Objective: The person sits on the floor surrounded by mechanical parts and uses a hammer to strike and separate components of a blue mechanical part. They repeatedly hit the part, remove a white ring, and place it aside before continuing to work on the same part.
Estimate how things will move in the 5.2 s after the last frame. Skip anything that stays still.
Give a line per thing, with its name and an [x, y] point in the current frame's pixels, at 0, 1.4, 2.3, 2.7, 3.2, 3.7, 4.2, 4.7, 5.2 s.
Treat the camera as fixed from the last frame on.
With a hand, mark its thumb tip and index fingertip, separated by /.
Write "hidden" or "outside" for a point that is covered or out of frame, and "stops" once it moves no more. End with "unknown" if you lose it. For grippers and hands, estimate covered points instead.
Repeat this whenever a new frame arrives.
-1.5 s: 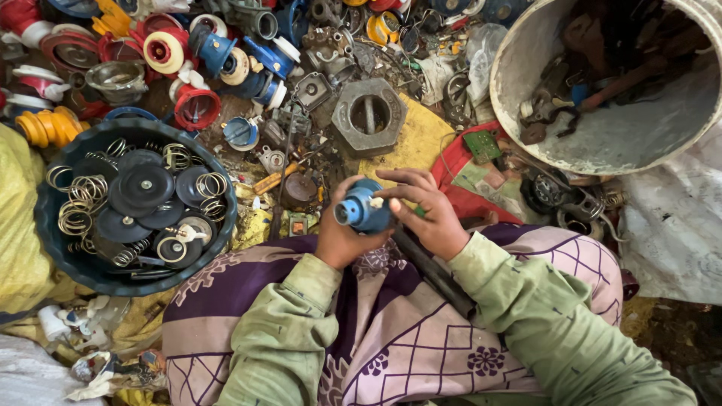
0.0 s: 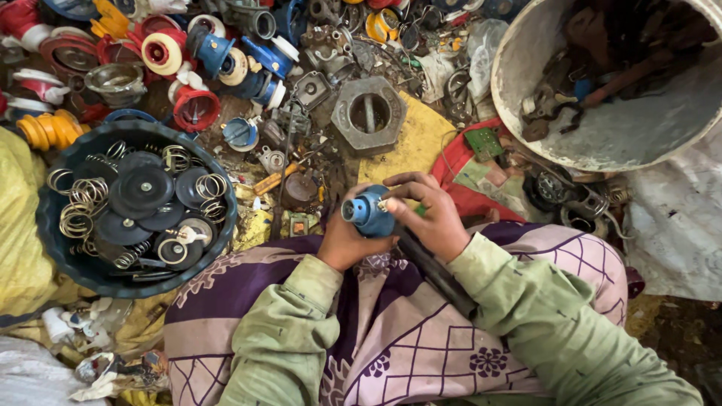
blue gas regulator: [370, 211] [388, 217] [392, 219] [386, 213] [378, 212] [382, 211] [387, 211] stops
left hand: [395, 242]/[371, 185] [409, 239]/[379, 192] [411, 243]/[385, 195] [409, 239]/[380, 188] [406, 240]/[375, 181] [408, 239]/[377, 188] [403, 231]/[381, 193] [406, 232]/[381, 193] [409, 236]/[393, 198]
right hand: [390, 206]/[389, 196] [411, 186]/[390, 202] [409, 186]/[396, 208] [414, 180]/[392, 200] [418, 190]/[408, 189] [418, 178]/[394, 199] [421, 175]/[395, 206] [420, 177]/[399, 209] [421, 177]/[402, 206]

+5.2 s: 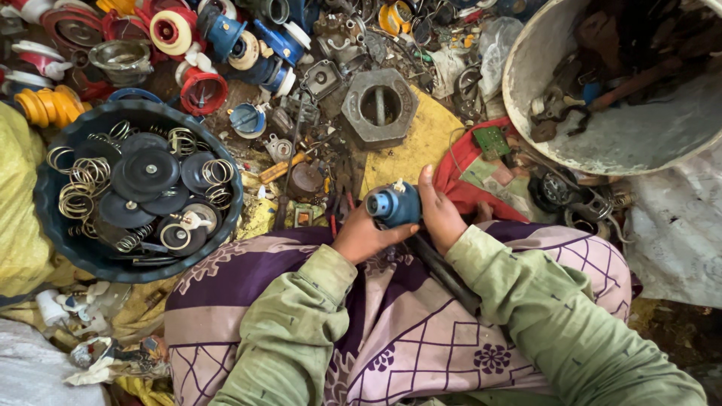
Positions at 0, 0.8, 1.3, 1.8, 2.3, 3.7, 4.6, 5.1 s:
blue gas regulator: [394, 205] [391, 212] [386, 210] [385, 202] [370, 194] [375, 199] [312, 136] [315, 152]
left hand: [414, 230]/[399, 192] [387, 229]/[378, 206] [387, 227]/[372, 214] [390, 225]/[381, 209] [382, 222]/[378, 203] [386, 226]/[376, 211] [324, 161]/[309, 159] [324, 167]/[315, 160]
right hand: [428, 172]/[406, 201] [399, 187]/[405, 184] [392, 191]/[396, 182] [401, 182]/[399, 176] [400, 189]/[388, 174] [399, 183]/[399, 192] [415, 141]/[411, 138] [409, 136]/[406, 134]

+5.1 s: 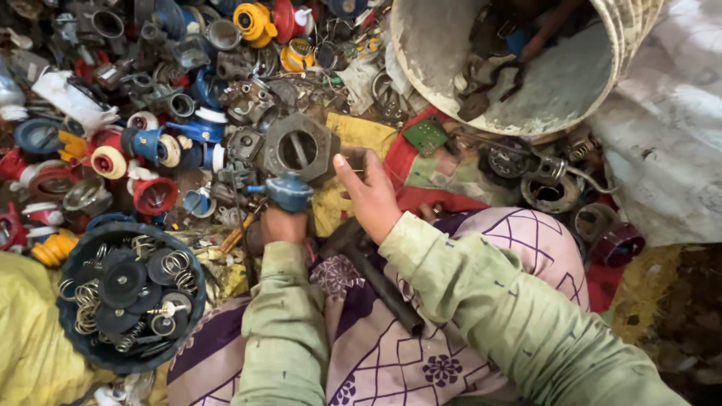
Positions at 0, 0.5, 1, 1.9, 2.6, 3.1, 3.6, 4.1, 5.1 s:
blue gas regulator: [288, 192] [302, 188] [323, 177] [315, 158] [344, 183] [326, 166] [323, 161] [328, 168] [330, 159]
dark metal hammer: [368, 271] [399, 270] [419, 260] [417, 250] [419, 253] [416, 256] [403, 231] [344, 180] [353, 173]
left hand: [300, 202]/[291, 198] [319, 210]/[313, 216] [327, 196]/[319, 197] [339, 164]/[311, 180] [362, 203]/[359, 208] [350, 190]/[343, 194] [332, 185]/[324, 187] [338, 186]/[330, 189] [339, 169]/[331, 180]
right hand: [337, 161]/[342, 155] [383, 254]/[389, 249] [394, 252]/[410, 243] [402, 244]/[394, 250] [401, 244]/[393, 249] [398, 249]/[390, 253] [397, 234]/[399, 226] [372, 202]/[376, 178] [379, 191]/[396, 205]

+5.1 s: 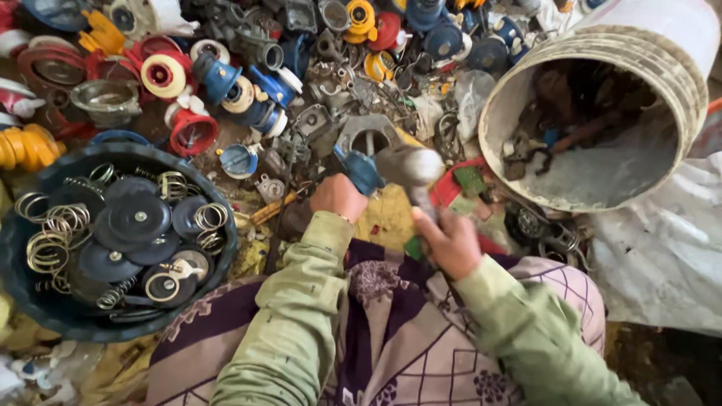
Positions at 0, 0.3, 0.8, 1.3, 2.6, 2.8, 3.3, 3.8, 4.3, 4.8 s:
blue gas regulator: [360, 171] [363, 171] [362, 173] [363, 175] [353, 171] [354, 171] [343, 166] [360, 170] [347, 172] [342, 174]
dark metal hammer: [417, 192] [596, 179] [529, 161] [419, 176] [415, 176] [549, 145] [406, 180] [527, 163] [429, 199] [421, 254]
left hand: [367, 183]/[350, 191] [365, 186]/[349, 192] [364, 189]/[348, 193] [368, 192]/[351, 195] [355, 189]/[344, 193] [354, 192]/[342, 194] [347, 187]/[335, 188] [359, 188]/[346, 193] [354, 188]/[341, 191] [345, 192]/[333, 194]
right hand: [418, 216]/[424, 233] [499, 214]/[479, 210] [490, 203]/[473, 213] [414, 205]/[417, 227] [411, 198]/[413, 222] [497, 195]/[475, 211] [408, 199]/[408, 225] [468, 199]/[455, 213] [423, 222]/[424, 247] [404, 243]/[402, 255]

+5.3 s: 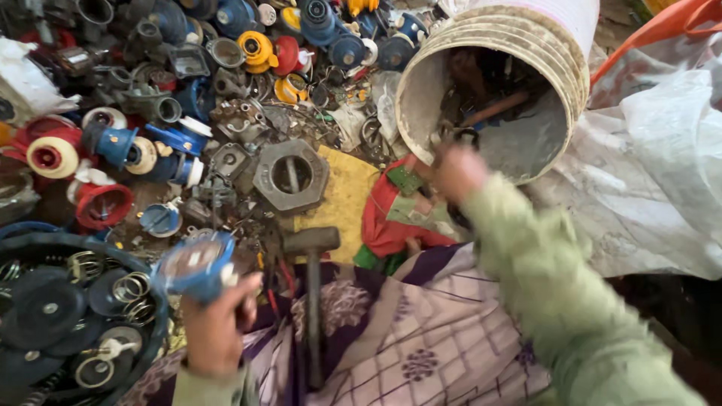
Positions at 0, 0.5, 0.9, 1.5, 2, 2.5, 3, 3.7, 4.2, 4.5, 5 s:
blue gas regulator: [197, 266] [219, 280] [234, 268] [295, 208] [287, 207] [291, 227] [282, 267] [303, 265] [300, 259] [304, 259] [315, 279]
left hand: [255, 279]/[242, 285] [258, 288]/[251, 296] [269, 280]/[264, 286] [318, 220]/[312, 226] [312, 223]/[309, 230] [312, 241]/[299, 225] [303, 268]/[292, 252] [306, 266]/[290, 257] [296, 258]/[282, 251] [316, 269]/[301, 250] [334, 318]/[338, 275]
right hand: [418, 176]/[439, 160] [501, 120]/[509, 114] [495, 109]/[502, 102] [394, 195]/[391, 185] outside [358, 212]/[359, 201] [307, 263]/[305, 250] [310, 288]/[314, 274] [322, 267]/[322, 262] [318, 267]/[321, 259] [340, 299]/[329, 286]

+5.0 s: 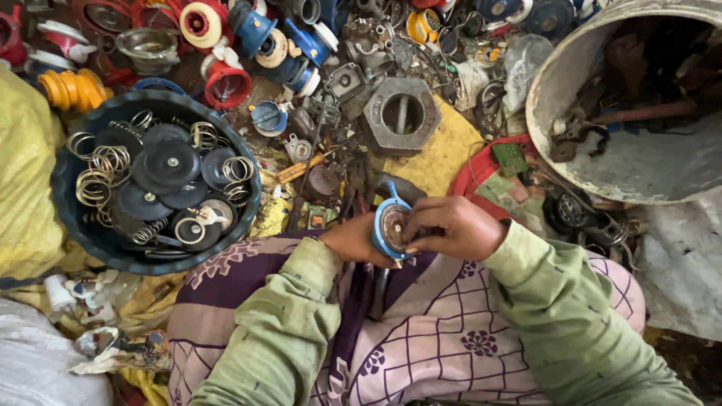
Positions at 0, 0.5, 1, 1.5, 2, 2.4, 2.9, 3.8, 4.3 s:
left hand: [394, 269]/[409, 232] [392, 280]/[405, 254] [389, 275]/[396, 253] [385, 275]/[392, 255] [387, 276]/[391, 257] [382, 273]/[385, 254] [386, 275]/[389, 252] [378, 270]/[384, 249] [384, 274]/[387, 253]
right hand: [415, 253]/[408, 238] [408, 267]/[407, 253] [405, 263]/[403, 251] [408, 264]/[399, 251] [405, 268]/[402, 256] [404, 267]/[397, 254] [403, 272]/[397, 253] [396, 262]/[391, 248] [402, 267]/[395, 256]

